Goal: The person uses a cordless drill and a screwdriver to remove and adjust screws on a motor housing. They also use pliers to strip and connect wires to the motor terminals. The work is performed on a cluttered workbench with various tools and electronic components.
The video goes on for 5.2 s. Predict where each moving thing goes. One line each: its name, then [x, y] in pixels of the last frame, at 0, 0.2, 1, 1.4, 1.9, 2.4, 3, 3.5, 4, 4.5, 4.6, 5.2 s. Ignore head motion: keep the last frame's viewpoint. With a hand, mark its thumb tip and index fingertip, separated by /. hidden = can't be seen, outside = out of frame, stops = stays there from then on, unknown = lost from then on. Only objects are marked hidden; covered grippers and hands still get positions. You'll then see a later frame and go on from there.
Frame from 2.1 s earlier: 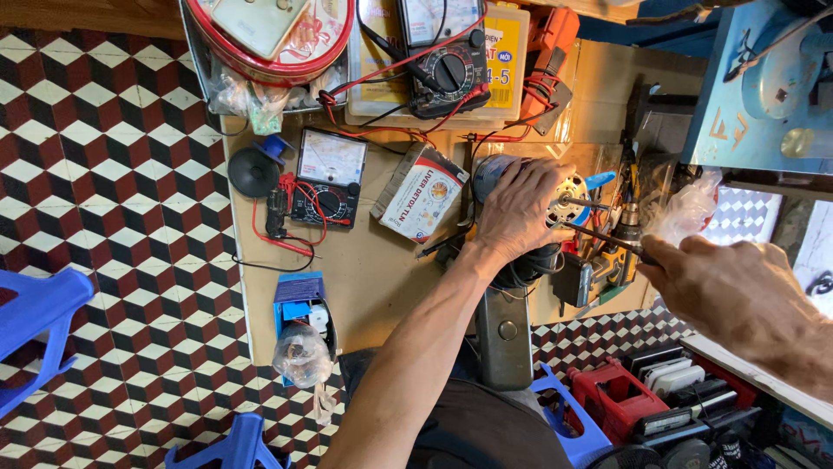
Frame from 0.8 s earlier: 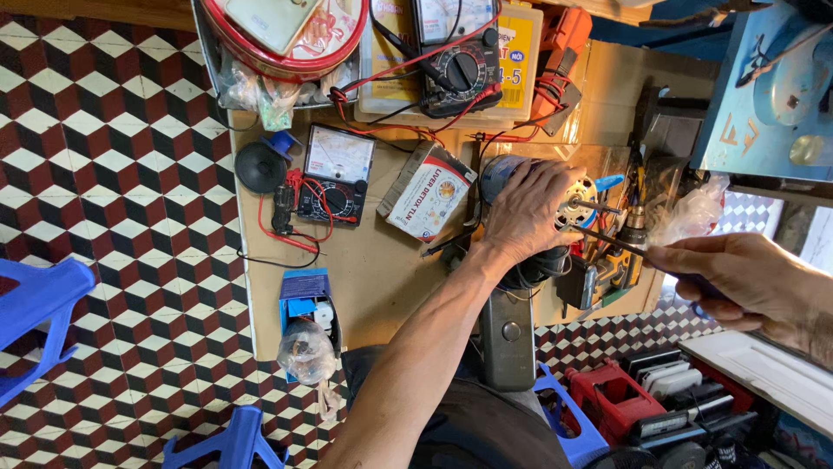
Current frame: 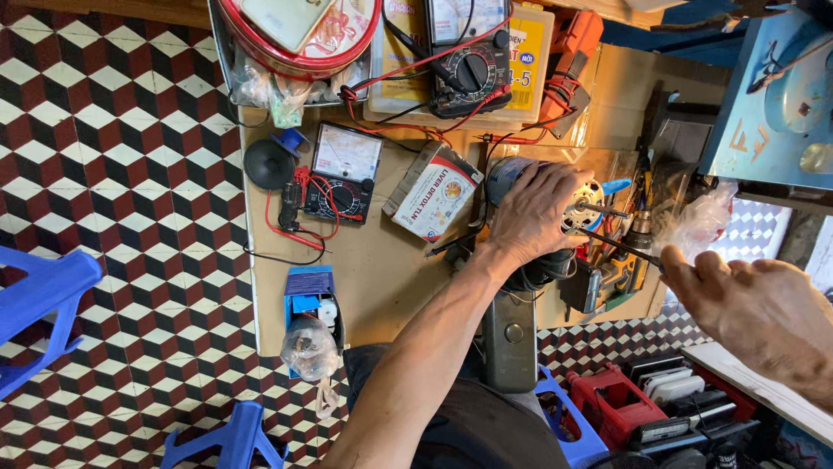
right hand: [687, 293]/[680, 259] [656, 283]/[665, 277] [669, 293]/[683, 279] [687, 301]/[649, 259] [668, 288]/[677, 259] [662, 278]/[662, 272] [661, 279]/[663, 279] [666, 288]/[672, 282] [665, 288]/[661, 275] [665, 295]/[661, 269] [654, 289]/[661, 276] [659, 288]/[664, 282]

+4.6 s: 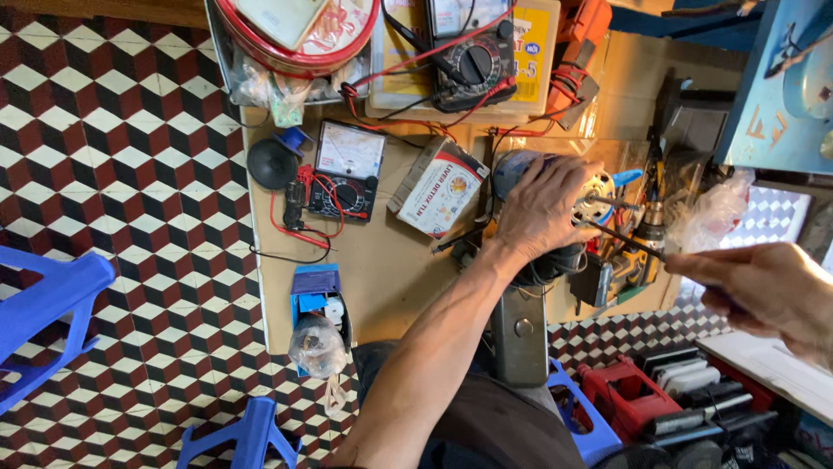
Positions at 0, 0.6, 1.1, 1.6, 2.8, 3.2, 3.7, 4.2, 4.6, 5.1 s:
right hand: [667, 279]/[674, 266] [672, 277]/[678, 271] [660, 277]/[672, 276] [678, 276]/[690, 266] [680, 260]/[686, 274] [683, 285]/[685, 269] [686, 289]/[677, 252] [706, 284]/[677, 246] [670, 274]/[685, 246] [677, 264]/[688, 257]

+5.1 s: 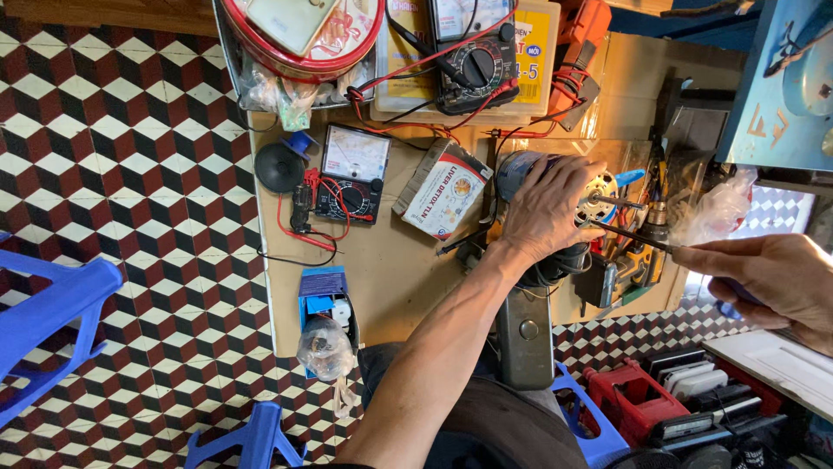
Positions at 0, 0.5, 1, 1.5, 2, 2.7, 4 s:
purple-handled screwdriver: [669, 249] [668, 255] [652, 254] [660, 256] stops
right hand: [680, 262]/[691, 256] [683, 287]/[690, 257] [698, 284]/[666, 242] [675, 287]/[680, 258] [674, 285]/[673, 255] [671, 276]/[678, 260] [668, 279]/[685, 280]

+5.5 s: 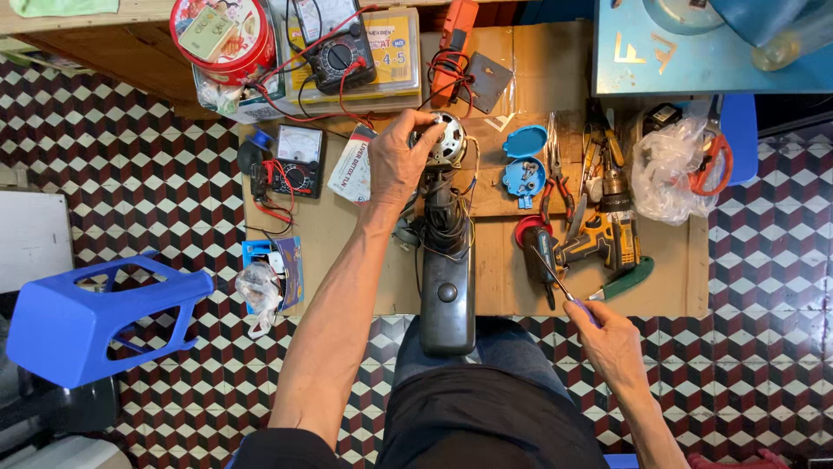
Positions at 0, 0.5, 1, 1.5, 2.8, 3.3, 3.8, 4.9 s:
purple-handled screwdriver: [568, 294] [665, 249] [720, 34] hidden hidden hidden hidden hidden
fan motor on black stand: [445, 228] [453, 236] [445, 216] [428, 204] [426, 214] [433, 217] [428, 210] [436, 231]
left hand: [442, 127]/[431, 122] [441, 128]/[435, 119] [429, 176]/[402, 157] [447, 194]/[409, 195] [409, 177]/[424, 183] [416, 184]/[426, 186] [404, 182]/[423, 188] [443, 188]/[429, 188]
right hand: [573, 307]/[575, 309] [666, 262]/[646, 262] [711, 31]/[705, 29] [594, 202]/[605, 179] [539, 275]/[543, 260] [505, 241]/[515, 218] [430, 161]/[447, 116] [547, 233]/[564, 214]

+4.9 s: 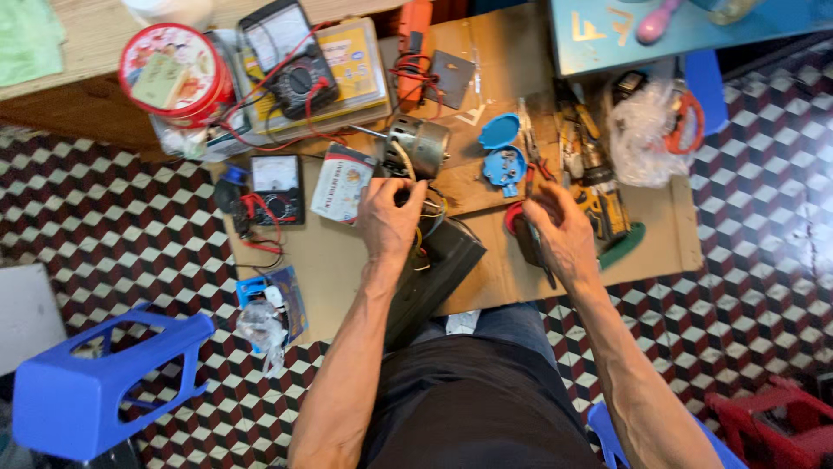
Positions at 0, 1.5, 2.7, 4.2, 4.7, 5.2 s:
fan motor on black stand: [423, 228] [414, 212] stops
red and black pliers: [534, 156] [498, 207] [354, 268] [325, 166] [360, 175] [366, 169]
yellow and black cordless drill: [592, 202] [592, 202] [592, 202] [573, 223] [569, 236] [568, 234]
left hand: [422, 185]/[409, 188] [451, 237]/[453, 224] [350, 281]/[359, 242] [265, 163]/[275, 134] [319, 164]/[305, 143] [333, 161]/[322, 140]
right hand: [530, 210]/[542, 188] [486, 217]/[496, 197] [411, 211]/[402, 208] [570, 234]/[564, 245] [562, 243]/[558, 250] [561, 242]/[557, 248]

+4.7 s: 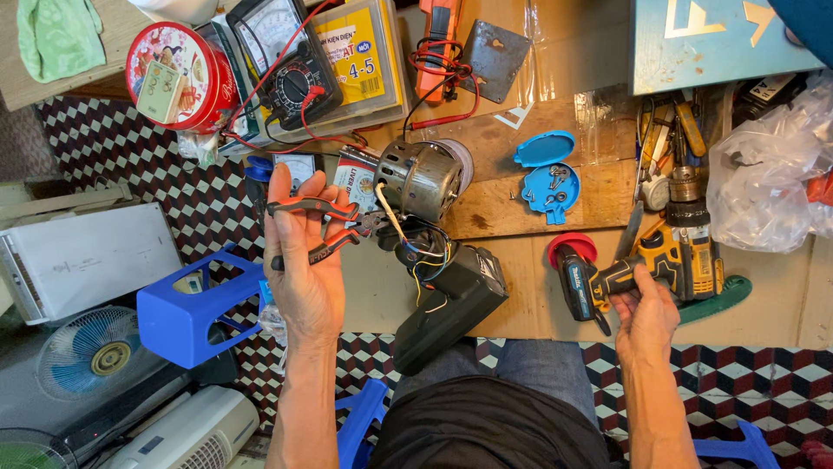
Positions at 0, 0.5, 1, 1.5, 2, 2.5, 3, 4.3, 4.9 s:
red and black pliers: [333, 225] [335, 222] [340, 209] [350, 173] [358, 172] [359, 152] [355, 152] [349, 145] [351, 160]
yellow and black cordless drill: [655, 262] [652, 261] [654, 256] [704, 283] [696, 331] [592, 257] [585, 255] [584, 258] [576, 260]
left hand: [276, 218]/[280, 171] [291, 215]/[298, 170] [324, 196]/[346, 168] [349, 163]/[375, 121] [317, 146]/[383, 140] [313, 110]/[376, 121] [308, 100]/[373, 116] [302, 100]/[364, 106] [308, 115]/[367, 125]
right hand: [643, 269]/[636, 275] [640, 269]/[634, 274] [634, 254]/[634, 265] [671, 278]/[673, 280] [672, 362]/[690, 316] [570, 277]/[570, 252] [571, 274]/[568, 250] [573, 279]/[564, 253] [551, 286]/[552, 256]

